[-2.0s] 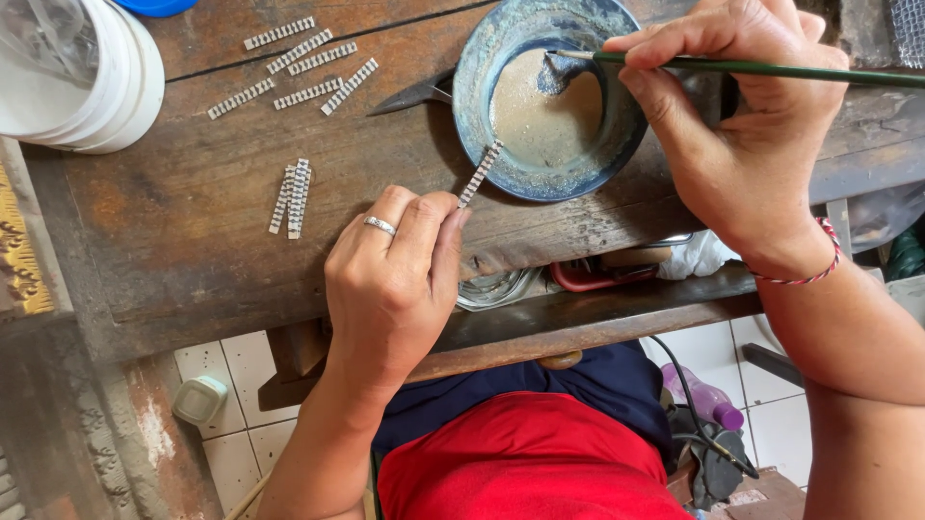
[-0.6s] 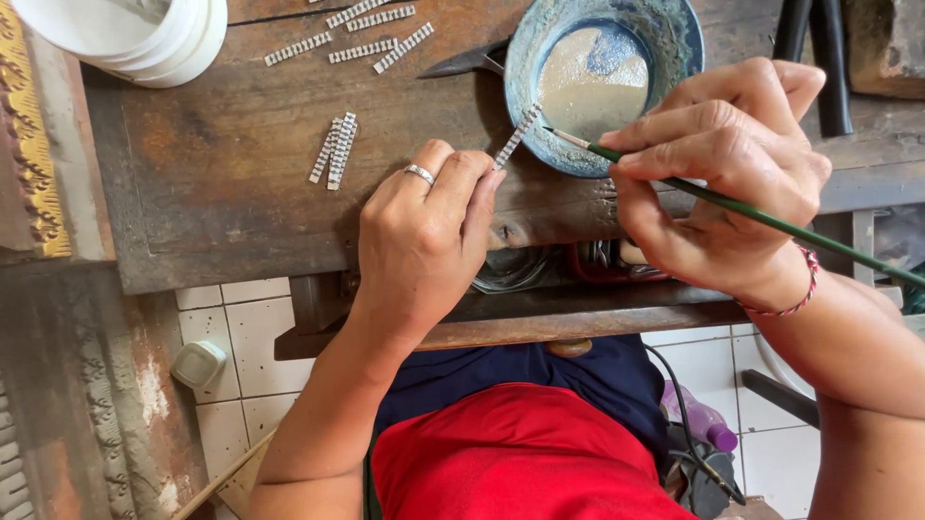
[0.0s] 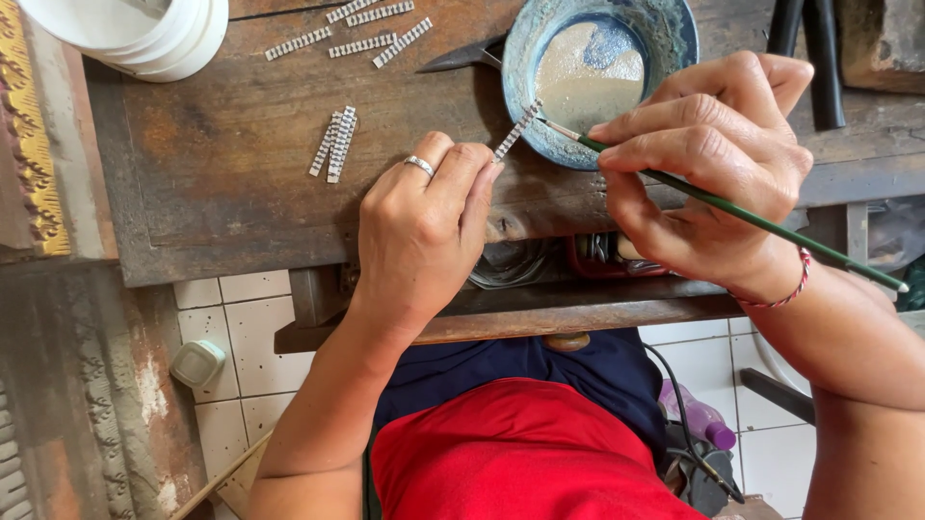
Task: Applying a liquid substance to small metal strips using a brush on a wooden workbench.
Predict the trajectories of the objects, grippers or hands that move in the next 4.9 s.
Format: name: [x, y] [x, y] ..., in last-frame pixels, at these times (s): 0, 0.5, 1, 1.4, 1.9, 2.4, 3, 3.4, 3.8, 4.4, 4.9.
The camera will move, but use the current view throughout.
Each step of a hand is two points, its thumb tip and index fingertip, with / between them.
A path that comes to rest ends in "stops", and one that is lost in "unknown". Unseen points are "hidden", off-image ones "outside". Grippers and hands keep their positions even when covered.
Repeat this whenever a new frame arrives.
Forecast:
thin green paintbrush: [723, 204] [708, 203] [701, 201] [705, 203] [706, 203] [706, 204] [706, 202] [707, 203] [706, 202] [796, 19] [793, 31]
right hand: [621, 141]/[604, 159] [606, 141]/[592, 161] [604, 139]/[587, 157] [607, 144]/[591, 157] [607, 149]/[591, 159] [610, 147]/[594, 161] [610, 150]/[594, 161] [610, 150]/[594, 161] [609, 150]/[594, 159] [735, 30]/outside [686, 18]/[707, 30]

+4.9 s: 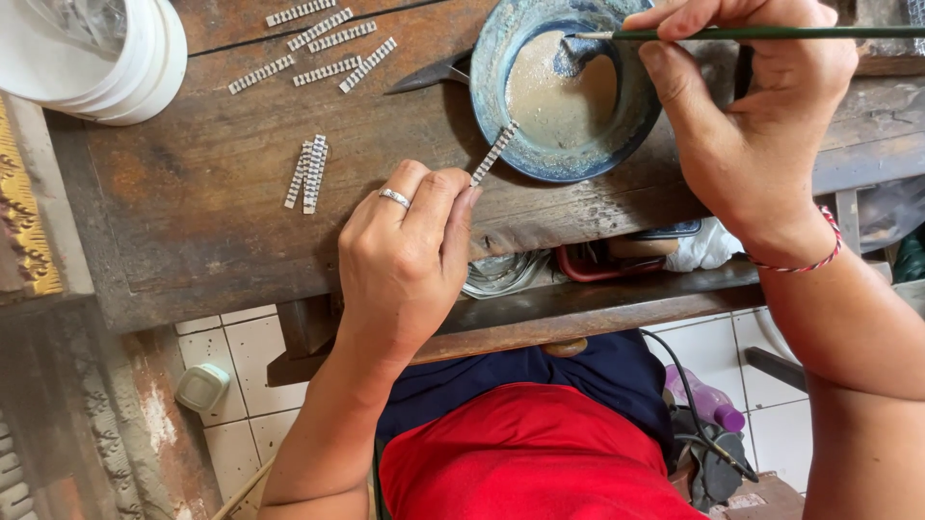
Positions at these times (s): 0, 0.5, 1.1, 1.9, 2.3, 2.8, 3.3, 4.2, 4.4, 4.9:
thin green paintbrush: [759, 33] [752, 31] [719, 147] [688, 231] [674, 234] stops
right hand: [649, 26]/[671, 37] [646, 30]/[669, 40] [616, 129]/[641, 134] [587, 169]/[581, 188] [575, 173]/[567, 188] [574, 166]/[561, 184] [572, 168]/[559, 184] [571, 160]/[558, 181] [571, 165]/[562, 183] [573, 167]/[564, 184]

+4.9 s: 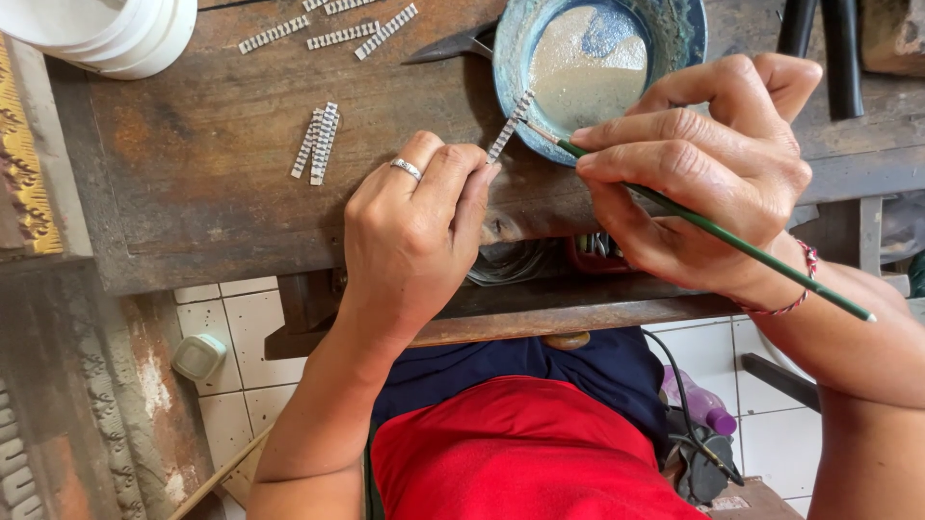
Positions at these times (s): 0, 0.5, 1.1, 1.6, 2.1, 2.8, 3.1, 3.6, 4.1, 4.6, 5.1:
thin green paintbrush: [699, 221] [702, 218] [780, 81] [829, 17] [802, 34] [770, 97] [757, 130] stops
right hand: [599, 148]/[587, 166] [603, 150]/[588, 164] [685, 78]/[791, 30] [731, 8]/[777, 2] [691, 23]/[706, 29] [658, 96]/[704, 86] [638, 110]/[648, 126] [631, 109]/[640, 128] stops

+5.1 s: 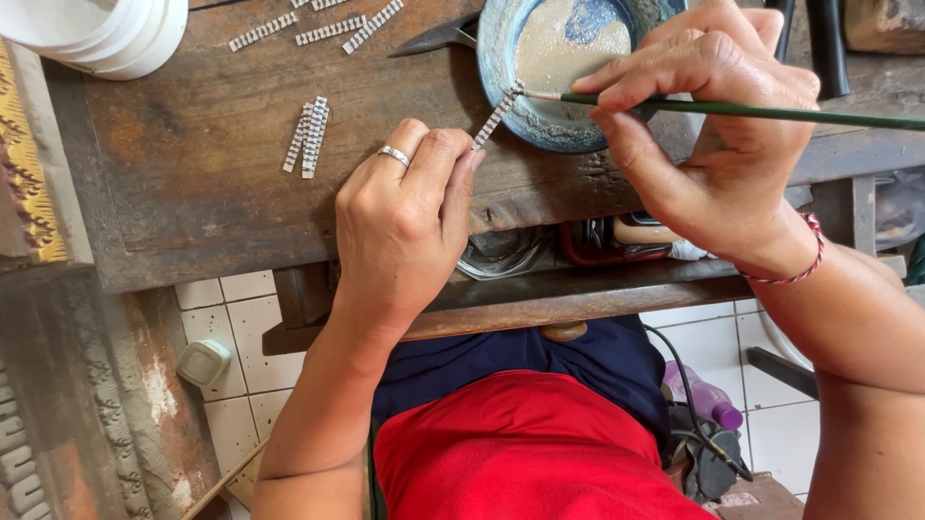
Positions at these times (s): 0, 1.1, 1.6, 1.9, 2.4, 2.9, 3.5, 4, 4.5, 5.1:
thin green paintbrush: [730, 110] [760, 10] [747, 17] [718, 119] [715, 139] [714, 145] [713, 144] [714, 127] stops
small silver link strip: [497, 116] [490, 85] [491, 96] [493, 100] [499, 99] stops
left hand: [470, 143]/[463, 158] [466, 123]/[450, 144] [465, 130]/[446, 149] [466, 133]/[447, 153] [467, 131]/[453, 144] stops
right hand: [607, 90]/[616, 109] [675, 0]/[676, 9] [683, 10]/[711, 10] [623, 93]/[636, 105] [606, 101]/[617, 124] [604, 102]/[615, 128] [602, 99]/[608, 126] [602, 98]/[618, 115] [603, 99]/[608, 119] [597, 100]/[602, 119]

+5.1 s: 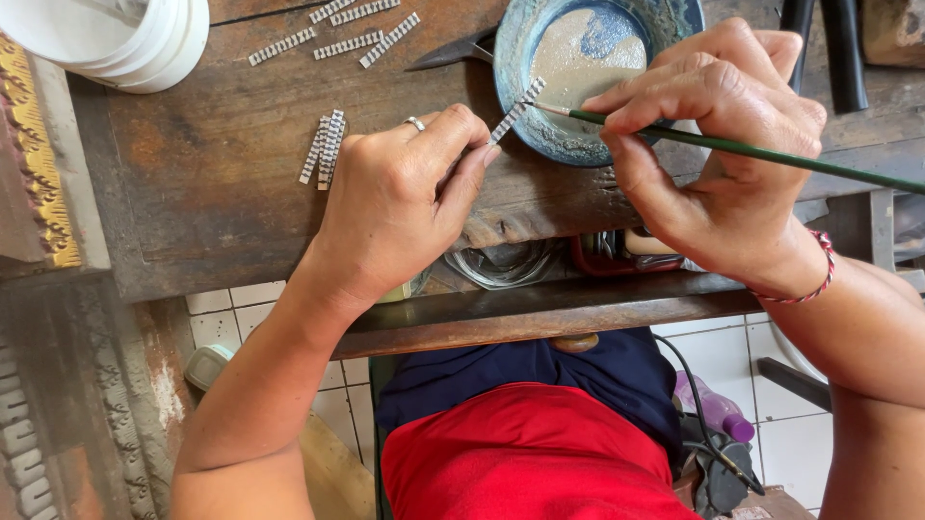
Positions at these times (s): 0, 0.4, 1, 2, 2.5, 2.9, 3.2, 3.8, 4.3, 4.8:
thin green paintbrush: [734, 147] [735, 148] [737, 149] [743, 128] [744, 129] [744, 130] [750, 131] stops
right hand: [614, 114]/[620, 132] [615, 112]/[621, 134] [615, 110]/[621, 136] [633, 102]/[647, 118] [634, 99]/[642, 121] [629, 100]/[638, 121] [637, 97]/[646, 121] [631, 101]/[635, 123] stops

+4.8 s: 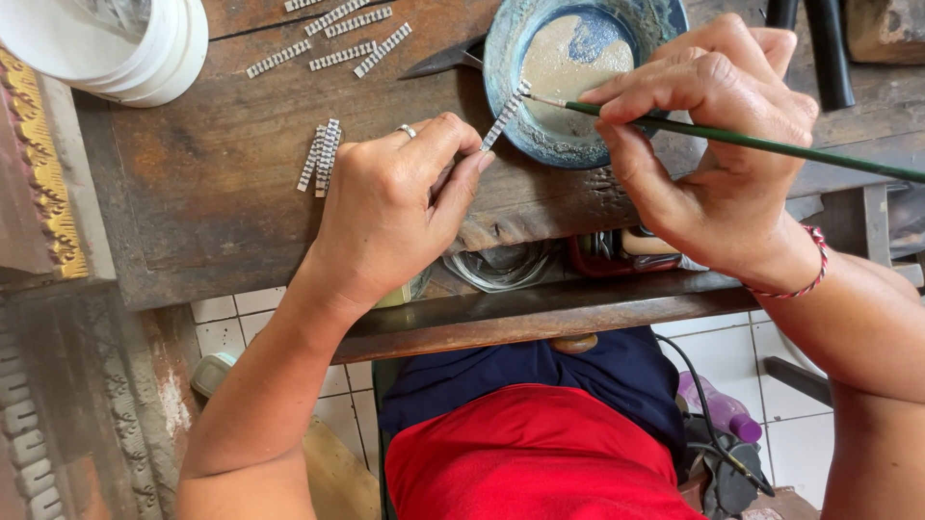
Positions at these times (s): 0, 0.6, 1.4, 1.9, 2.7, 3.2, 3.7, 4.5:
thin green paintbrush: [730, 136] [735, 120] [764, 29] [765, 25] [757, 36] [734, 163] [723, 177] [710, 185]
right hand: [611, 103]/[616, 124] [630, 86]/[635, 104] [670, 35]/[687, 35] [680, 21]/[698, 28] [672, 29]/[682, 40] [618, 121]/[632, 142] [605, 125]/[608, 149] [591, 130]/[594, 151]

